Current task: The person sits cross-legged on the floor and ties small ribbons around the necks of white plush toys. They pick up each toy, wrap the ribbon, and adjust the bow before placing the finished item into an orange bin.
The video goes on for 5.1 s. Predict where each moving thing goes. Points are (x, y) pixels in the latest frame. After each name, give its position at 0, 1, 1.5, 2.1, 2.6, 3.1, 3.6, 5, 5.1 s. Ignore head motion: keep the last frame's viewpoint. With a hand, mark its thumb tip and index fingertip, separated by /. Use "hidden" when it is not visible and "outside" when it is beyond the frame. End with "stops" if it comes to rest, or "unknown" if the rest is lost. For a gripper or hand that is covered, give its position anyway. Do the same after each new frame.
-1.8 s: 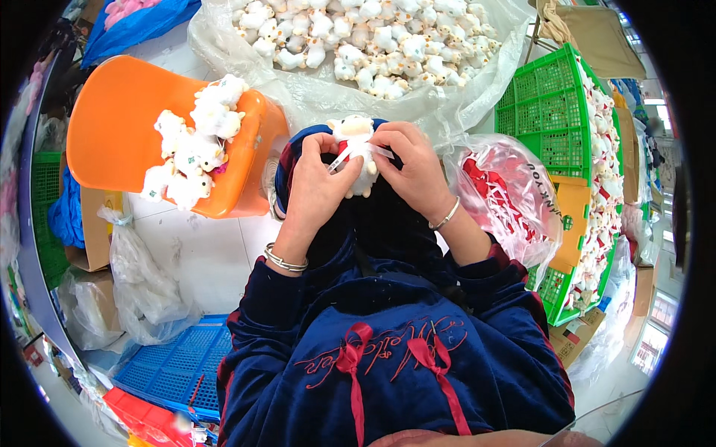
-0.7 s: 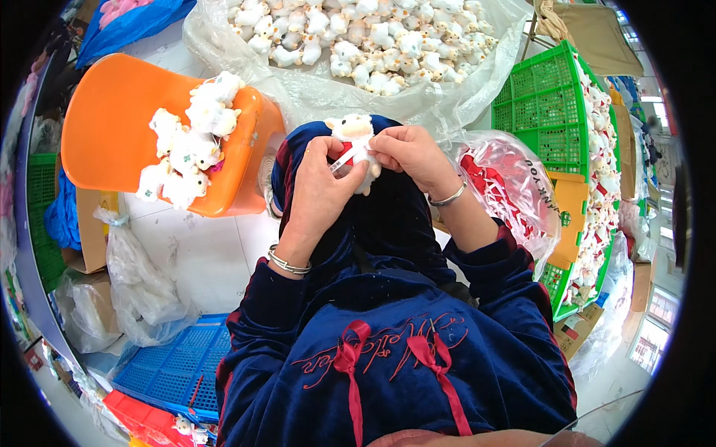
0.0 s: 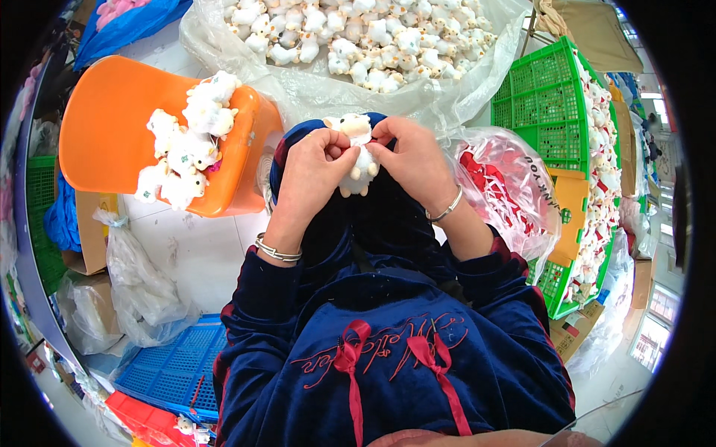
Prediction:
pale ribbon with red cape: (357, 144) (353, 146) (351, 146) (349, 143) (353, 142) (359, 155) (361, 165) (357, 173) (358, 173)
left hand: (355, 149)/(347, 149) (344, 143)/(344, 152) (344, 152)/(342, 147) (342, 148)/(336, 146) (360, 150)/(337, 143) (369, 165)/(341, 160) (367, 173)/(343, 171) (348, 180)/(343, 171) (349, 179)/(346, 169)
right hand: (372, 145)/(379, 138) (360, 140)/(361, 146) (359, 140)/(360, 148) (354, 138)/(357, 147) (364, 138)/(367, 141) (377, 155)/(375, 145) (371, 152)/(370, 155) (369, 162)/(368, 169) (369, 162)/(368, 169)

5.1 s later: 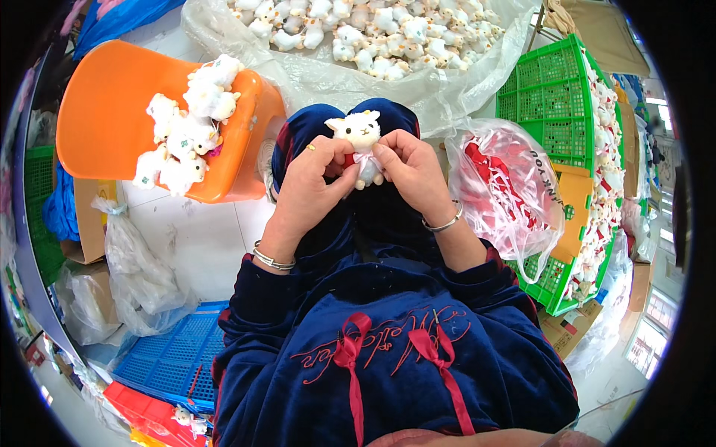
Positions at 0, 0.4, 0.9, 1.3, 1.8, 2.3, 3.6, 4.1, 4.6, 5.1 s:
left hand: (354, 165)/(350, 155) (346, 154)/(346, 157) (350, 156)/(347, 157) (345, 155)/(347, 162) (342, 163)/(337, 161) (341, 155)/(342, 159) (345, 156)/(349, 165) (347, 161)/(349, 161) (344, 157)/(351, 165) (345, 160)/(348, 158)

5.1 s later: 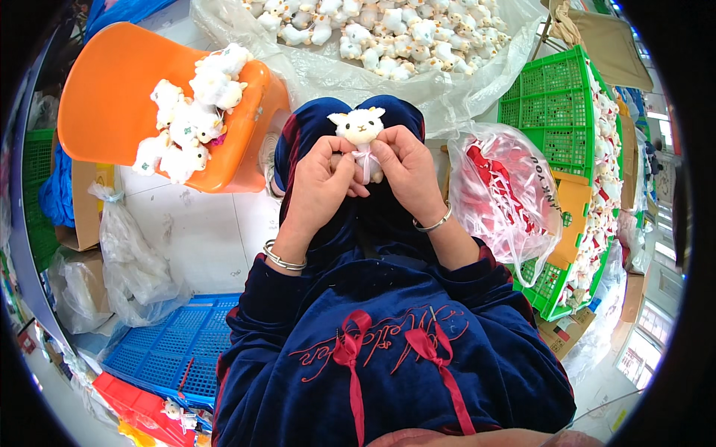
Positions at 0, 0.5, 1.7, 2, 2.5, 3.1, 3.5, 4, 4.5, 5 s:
pale ribbon with red cape: (365, 154) (367, 150) (364, 149) (367, 137) (364, 137) (365, 139) (363, 133) (368, 119) (371, 126) (364, 131)
left hand: (352, 155)/(354, 152) (358, 150)/(356, 154) (360, 146)/(354, 136) (348, 131)/(355, 124) (352, 140)/(342, 131) (349, 143)/(346, 143) (344, 147)/(339, 154) (337, 142)/(339, 146) (366, 133)/(367, 128) (356, 114)/(369, 123)
right hand: (374, 144)/(375, 149) (378, 140)/(377, 146) (376, 139)/(372, 147) (406, 122)/(391, 138) (376, 148)/(381, 143) (378, 148)/(378, 145) (394, 133)/(391, 138) (418, 110)/(416, 96) (377, 131)/(376, 122) (372, 123)/(375, 125)

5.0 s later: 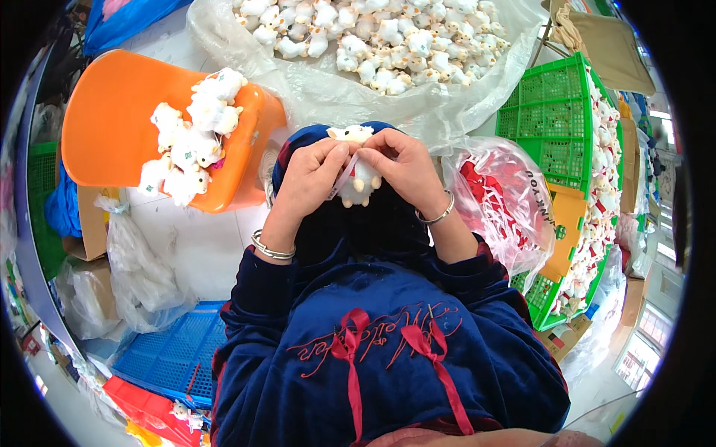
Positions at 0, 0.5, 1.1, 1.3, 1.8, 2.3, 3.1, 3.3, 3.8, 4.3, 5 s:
pale ribbon with red cape: (352, 160) (355, 153) (358, 152) (363, 150) (371, 151) (372, 153) (372, 155) (373, 156) (375, 158) stops
left hand: (344, 145)/(358, 151) (356, 157)/(356, 152) (356, 158)/(354, 154) (359, 155)/(360, 148) (362, 159)/(362, 156) (363, 163)/(362, 159) (362, 166)/(362, 164) (365, 166)/(365, 164) (366, 165)/(366, 163) (368, 168)/(366, 164) (372, 170)/(372, 165)
right hand: (361, 153)/(364, 153) (363, 148)/(364, 152) (363, 147)/(365, 152) (367, 145)/(366, 150) (397, 121)/(387, 126) (377, 148)/(382, 153) (396, 144)/(397, 161) (387, 162)/(379, 165) (386, 179)/(386, 181) (397, 190)/(403, 183) (387, 168)/(382, 169)

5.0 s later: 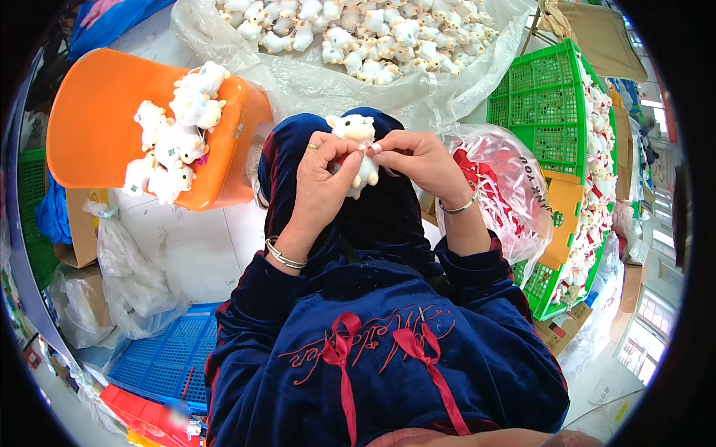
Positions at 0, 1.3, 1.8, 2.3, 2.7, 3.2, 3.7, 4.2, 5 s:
right hand: (376, 155)/(371, 156) (371, 140)/(375, 141) (365, 144)/(366, 139) (371, 151)/(371, 152) (367, 151)/(369, 143) (366, 151)/(368, 144) (366, 159)/(370, 153) (364, 160)/(369, 153) (361, 158)/(365, 152)

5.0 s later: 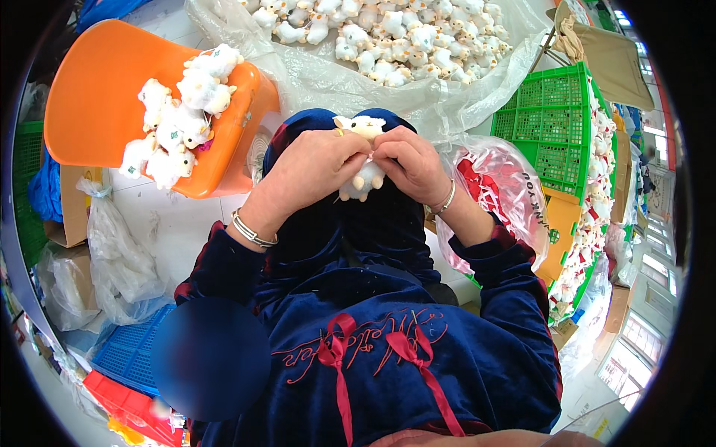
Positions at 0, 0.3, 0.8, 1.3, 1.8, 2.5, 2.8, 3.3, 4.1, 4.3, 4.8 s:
pale ribbon with red cape: (370, 155) (366, 155) (366, 154) (364, 148) (366, 141) (363, 148) (361, 161) (363, 167) (364, 169) (363, 171) (364, 153)
left hand: (364, 156)/(361, 154) (360, 158)/(355, 155) (359, 157)/(360, 151) (339, 153)/(342, 150) (327, 114)/(340, 135) (343, 155)/(340, 144) (350, 157)/(346, 157) (356, 177)/(346, 171) (356, 160)/(349, 166) (348, 158)/(347, 165) (341, 149)/(343, 165)

